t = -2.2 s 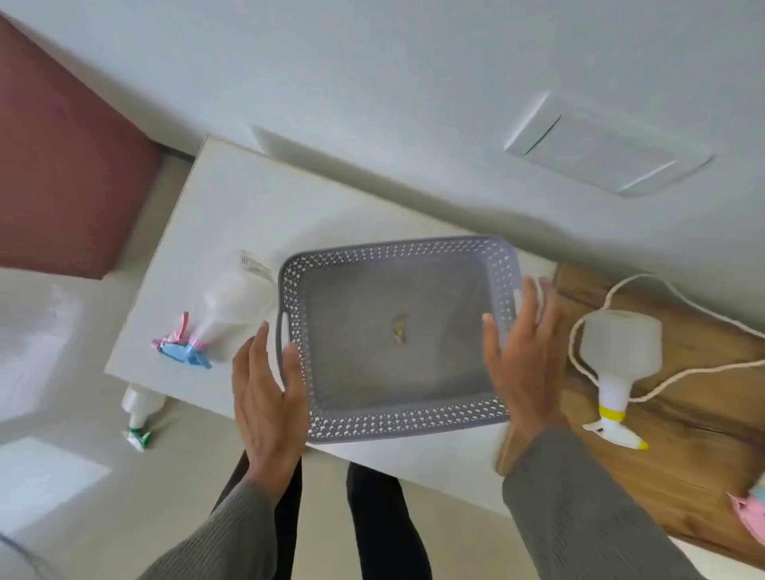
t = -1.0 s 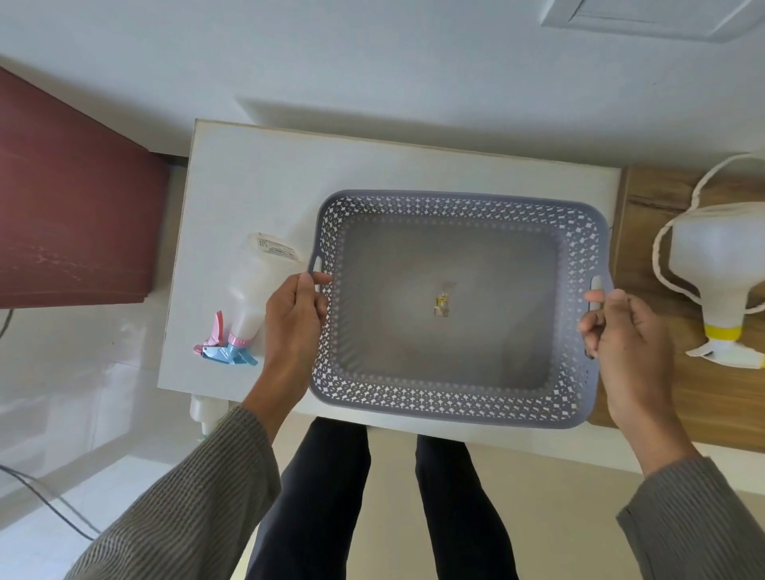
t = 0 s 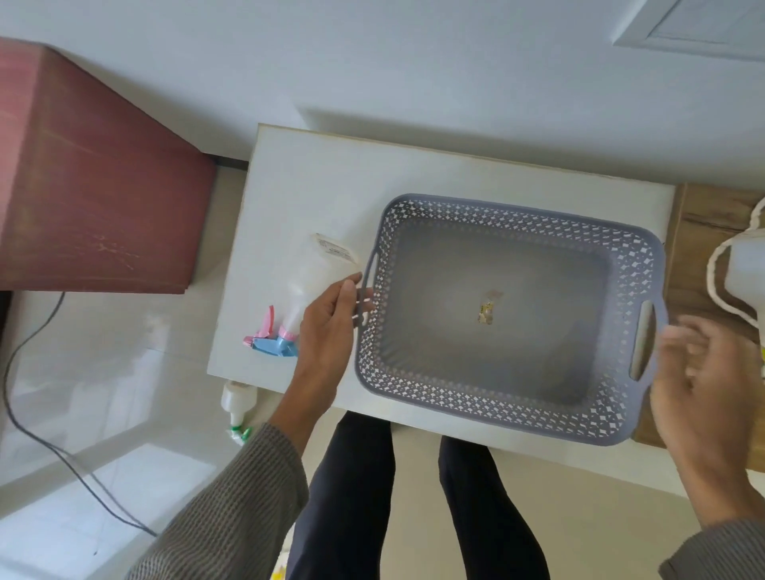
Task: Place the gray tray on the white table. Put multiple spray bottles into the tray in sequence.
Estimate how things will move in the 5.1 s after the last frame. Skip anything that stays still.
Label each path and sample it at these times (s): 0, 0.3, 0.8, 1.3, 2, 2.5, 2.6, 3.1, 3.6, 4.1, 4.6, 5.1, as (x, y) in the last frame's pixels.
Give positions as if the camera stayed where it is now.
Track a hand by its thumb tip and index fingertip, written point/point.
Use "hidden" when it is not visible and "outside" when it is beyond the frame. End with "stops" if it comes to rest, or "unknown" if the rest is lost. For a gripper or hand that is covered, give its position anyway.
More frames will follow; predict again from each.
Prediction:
spray bottle with blue head and pink collar: (305, 293) (305, 293) (305, 293) (245, 213) (446, 239) (426, 243) (424, 246) stops
white spray bottle with yellow nozzle and collar: (751, 275) (751, 275) (751, 275) (751, 275) (751, 275) (751, 275) (751, 275) (751, 275) (751, 275) (751, 275) outside (617, 282)
left hand: (346, 280)/(362, 274) (285, 317)/(299, 299) (194, 351)/(217, 335) (256, 296)/(223, 256) (424, 299)/(409, 212) (423, 270)/(412, 219) (423, 272)/(411, 221) (423, 285)/(410, 220) (484, 371)/(476, 338) outside outside (647, 348)/(594, 248)
right hand: (672, 326)/(676, 319) (488, 295)/(505, 265) (327, 300)/(285, 271) (220, 271)/(217, 197) (432, 220)/(449, 211) (409, 239)/(429, 218) (408, 246)/(426, 224) (404, 265)/(445, 221) (634, 337)/(728, 308) outside outside (727, 297)/(746, 259)

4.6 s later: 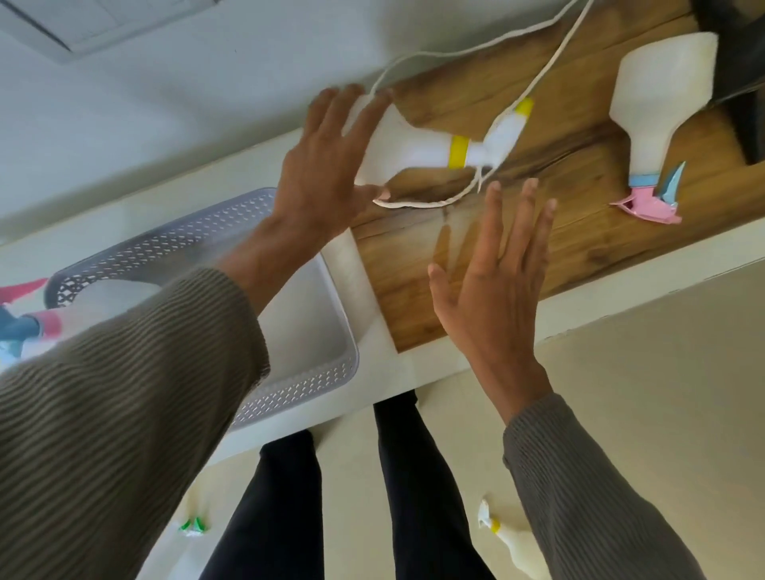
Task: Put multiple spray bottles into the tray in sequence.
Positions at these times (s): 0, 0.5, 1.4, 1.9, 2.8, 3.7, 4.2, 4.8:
white spray bottle with yellow nozzle and collar: (406, 146) (244, 252) (201, 270) (202, 273) (189, 279) stops
spray bottle with pink head and blue collar: (657, 108) (657, 108) (657, 108) (657, 108) (657, 108) (661, 115) (490, 207) (295, 259)
left hand: (386, 189)/(380, 89) (252, 308)/(168, 247) (189, 301)/(152, 264) (189, 306)/(144, 260) (492, 278)/(473, 204) (629, 117)/(721, 70) (493, 250)/(435, 174) (277, 315)/(217, 259)
right hand: (433, 261)/(499, 188) (190, 257)/(210, 209) (116, 294)/(124, 259) (122, 306)/(144, 260) (522, 260)/(599, 224) (644, 213)/(710, 188) (552, 225)/(592, 186) (216, 283)/(238, 258)

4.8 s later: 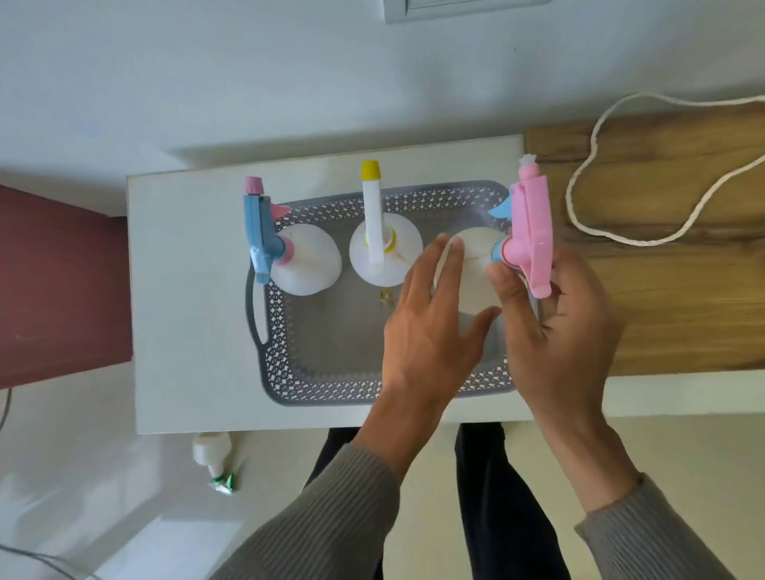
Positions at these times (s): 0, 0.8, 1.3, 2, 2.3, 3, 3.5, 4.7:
spray bottle with pink head and blue collar: (490, 259) (473, 241) (488, 237) stops
spray bottle with green collar and trigger: (214, 456) (214, 456) (214, 456) (214, 456) (214, 456) (214, 456) (213, 462) (104, 542)
left hand: (493, 308)/(455, 239) (461, 270)/(451, 210) (450, 312)/(427, 254) (234, 495)/(197, 466) outside (115, 576)/(112, 563) (181, 512)/(184, 508) (128, 571)/(115, 492)
right hand: (500, 261)/(513, 244) (456, 236)/(483, 211) (458, 276)/(512, 238) (270, 475)/(283, 396) (161, 562)/(137, 497) (175, 513)/(144, 499) (221, 460)/(200, 458) (92, 571)/(112, 499)

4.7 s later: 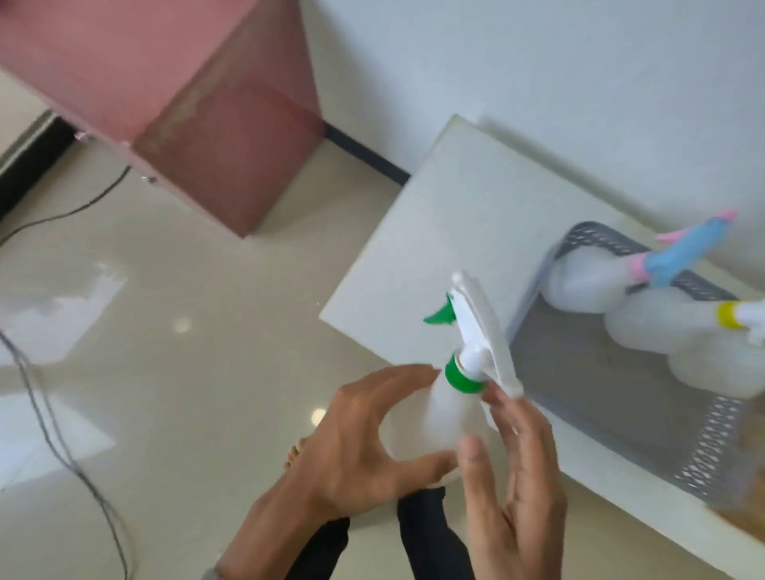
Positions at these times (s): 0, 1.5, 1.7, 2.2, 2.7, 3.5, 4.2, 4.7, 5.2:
spray bottle with green collar and trigger: (440, 413) (568, 351) (569, 352) (561, 352) stops
spray bottle with yellow trigger and blue nozzle: outside outside outside outside outside outside outside outside (728, 578)
left hand: (459, 455)/(452, 374) (561, 371)/(571, 321) (543, 366)/(569, 316) (419, 448)/(385, 387) outside outside outside outside outside/(661, 515)
right hand: (473, 437)/(486, 381) (574, 354)/(599, 345) (561, 362)/(614, 343) (470, 486)/(508, 451) outside/(250, 573) outside outside outside outside

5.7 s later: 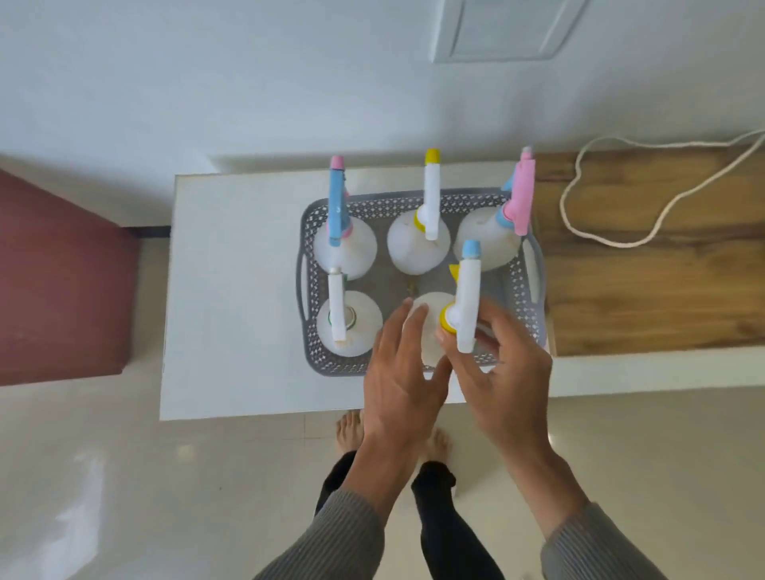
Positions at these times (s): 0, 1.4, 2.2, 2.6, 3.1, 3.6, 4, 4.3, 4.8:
spray bottle with all-white head and yellow collar: hidden outside outside outside outside outside outside outside (541, 577)
left hand: (445, 354)/(419, 309) (453, 444)/(451, 406) outside outside outside outside outside outside outside/(506, 527)
right hand: (440, 331)/(459, 296) (501, 464)/(530, 441) outside outside outside outside outside outside outside/(566, 576)

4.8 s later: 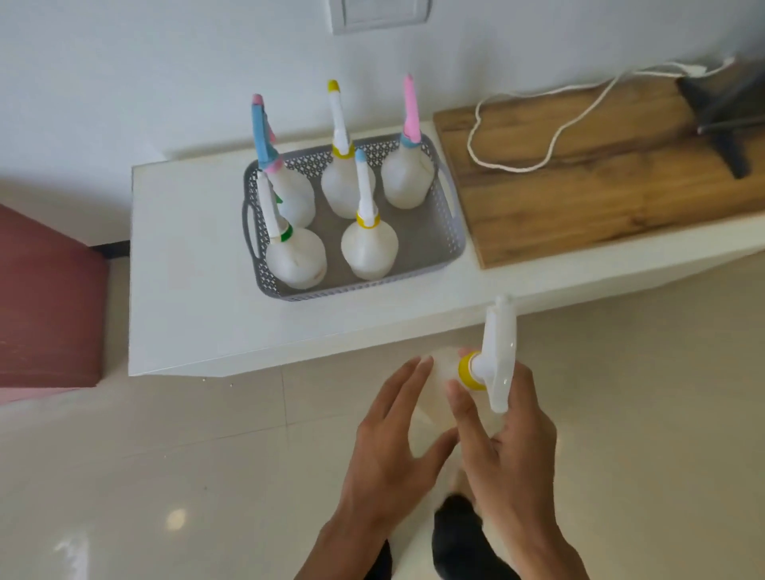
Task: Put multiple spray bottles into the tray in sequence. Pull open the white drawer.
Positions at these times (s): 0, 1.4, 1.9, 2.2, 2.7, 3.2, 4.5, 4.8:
spray bottle with all-white head and yellow collar: (457, 380) (430, 219) (429, 221) stops
white drawer: (323, 347) hidden hidden hidden hidden (379, 340) (346, 350) (343, 354)
left hand: (462, 429)/(427, 354) (428, 246)/(412, 207) (423, 247)/(407, 208) (430, 268)/(414, 233) (291, 353)/(271, 329) (129, 387)/(134, 365) (324, 412)/(302, 366) (340, 448)/(309, 388)
right hand: (452, 389)/(467, 358) (422, 207)/(436, 199) (421, 212)/(437, 203) (423, 231)/(450, 202) (387, 337)/(411, 301) (335, 371)/(356, 330) (360, 410)/(377, 354) (365, 439)/(382, 378)

